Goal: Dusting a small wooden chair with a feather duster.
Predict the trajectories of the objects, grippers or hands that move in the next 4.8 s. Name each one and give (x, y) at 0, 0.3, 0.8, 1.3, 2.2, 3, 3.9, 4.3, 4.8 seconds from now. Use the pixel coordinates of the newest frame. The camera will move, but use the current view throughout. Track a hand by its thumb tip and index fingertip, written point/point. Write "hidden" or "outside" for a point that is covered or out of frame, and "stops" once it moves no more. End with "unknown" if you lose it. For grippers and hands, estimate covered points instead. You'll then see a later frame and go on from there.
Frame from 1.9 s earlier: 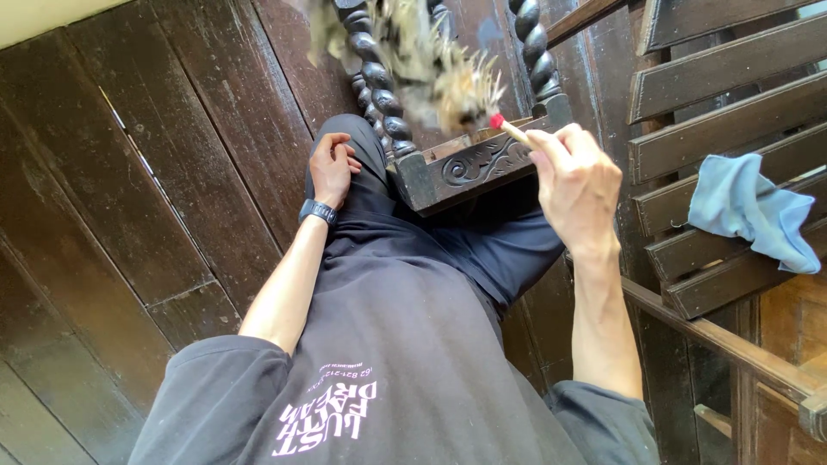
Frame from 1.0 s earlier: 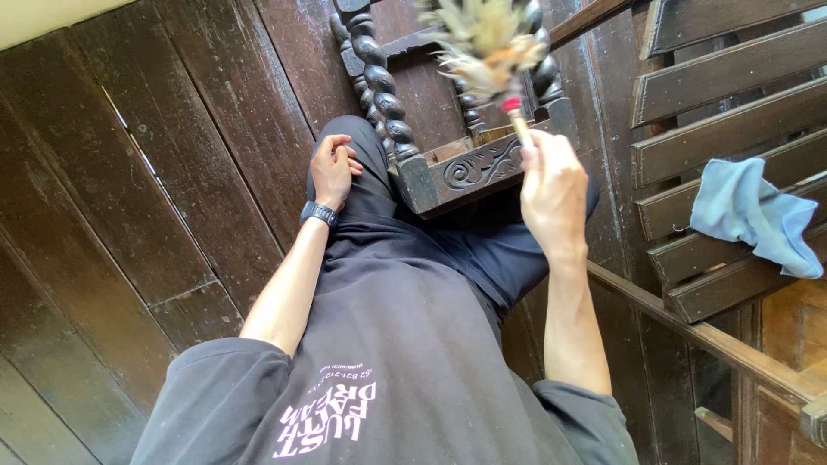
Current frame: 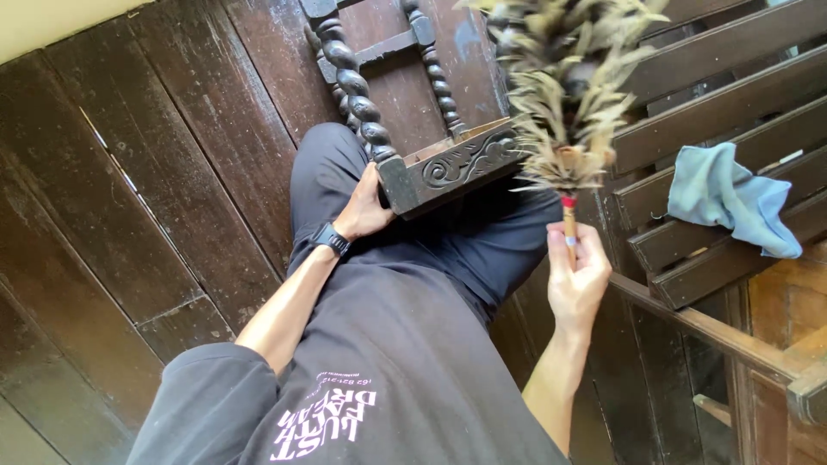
small carved dark wooden chair: (433, 114) (458, 105) (465, 90) (444, 41) (388, 89) (391, 85) (371, 79) (375, 85) (366, 98)
feather duster with wooden handle: (566, 101) (491, 70) (404, 24) outside outside outside outside outside (594, 20)
left hand: (402, 209)/(397, 174) (417, 205)/(420, 157) (436, 182)/(441, 141) (439, 122)/(446, 74) (404, 137)/(366, 140) (406, 109)/(376, 107) (433, 150)/(378, 80) (433, 166)/(381, 95) (432, 185)/(387, 113)
right hand: (551, 231)/(551, 226) (494, 176)/(489, 165) (451, 98)/(455, 88) (469, 5)/outside (550, 0)/outside outside outside outside (770, 144)/(752, 110)

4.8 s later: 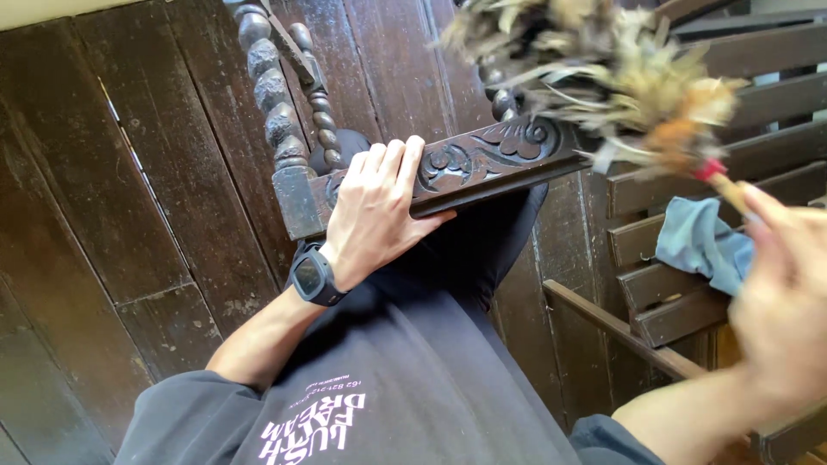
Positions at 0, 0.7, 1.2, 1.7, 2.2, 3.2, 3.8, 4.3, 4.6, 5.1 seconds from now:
small carved dark wooden chair: (413, 129) (423, 134) (421, 133) (422, 127) (424, 115) (421, 115) (428, 114) (416, 110) (427, 102) (414, 107)
feather duster with wooden handle: (614, 84) (662, 131) (614, 126) (539, 123) (436, 109) (535, 77) (488, 97) (556, 100) (334, 169) (496, 100)
left hand: (448, 212)/(417, 139) (445, 210)/(414, 139) (445, 202)/(412, 129) (448, 199)/(410, 121) (435, 188)/(412, 133) (454, 140)/(416, 89) (435, 152)/(412, 80) (400, 153)/(342, 80) (336, 195)/(341, 166) (381, 171)/(288, 123)
right hand: (756, 218)/(743, 186) (667, 293)/(683, 264) (604, 289)/(617, 271) (569, 265)/(569, 249) (532, 246)/(530, 227) (563, 207)/(573, 177) (554, 225)/(558, 195) (611, 242)/(619, 219) (526, 267)/(517, 241) (627, 209)/(630, 189)

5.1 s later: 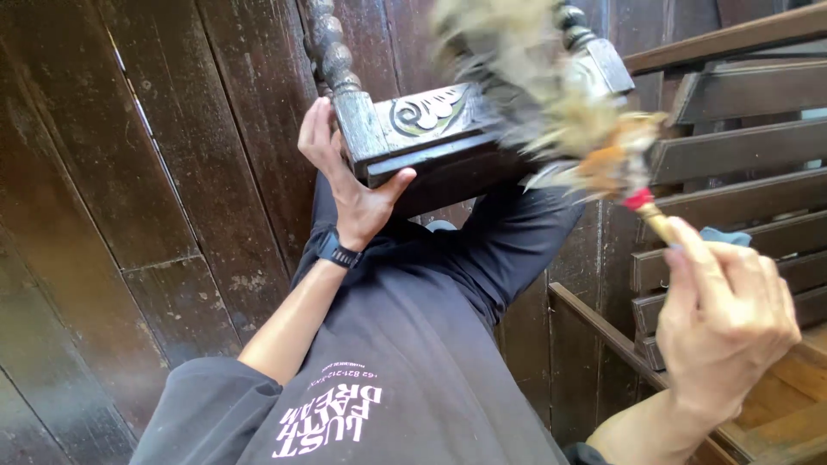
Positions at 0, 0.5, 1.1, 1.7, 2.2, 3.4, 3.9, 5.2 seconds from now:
small carved dark wooden chair: (463, 103) (460, 92) (450, 88) (459, 85) (461, 89) (463, 102) (461, 100) (456, 85)
feather duster with wooden handle: (549, 103) (395, 59) outside (375, 12) outside (412, 67) (354, 31) (352, 23)
left hand: (417, 170)/(324, 107) (414, 190)/(356, 135) (414, 193)/(356, 139) (412, 188)/(357, 137) (413, 189)/(359, 139) (421, 198)/(374, 145) (422, 201)/(374, 146) (406, 175)/(357, 131)
right hand: (675, 239)/(683, 220) (540, 154)/(528, 131) (508, 56)/(496, 47) (488, 51)/(492, 38) (467, 32)/(480, 36) (572, 44)/(565, 36) (504, 34)/(506, 32) (504, 9)/(505, 10)

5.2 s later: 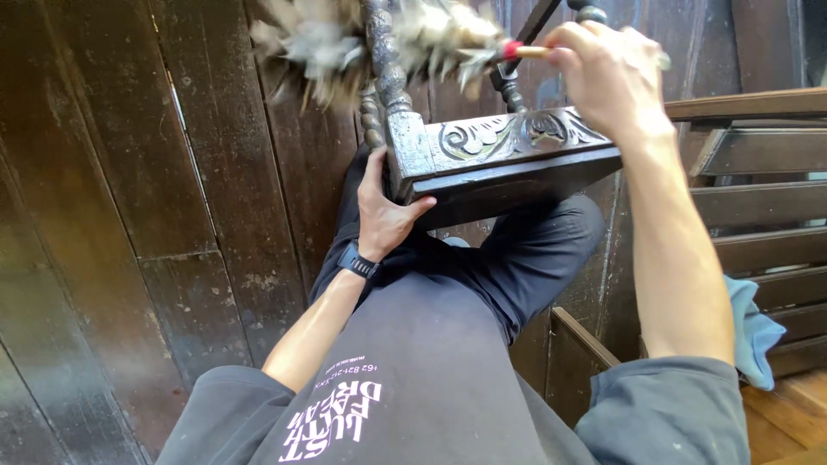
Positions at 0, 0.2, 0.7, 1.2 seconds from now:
feather duster with wooden handle: (401, 44) (452, 37) (554, 113) (531, 131)
left hand: (438, 198)/(393, 149) (431, 190)/(384, 143) (420, 179)/(376, 135) (420, 179)/(377, 132)
right hand: (552, 49)/(552, 49) (604, 55)/(609, 55) (769, 191)/(771, 171) (647, 263)/(655, 257)

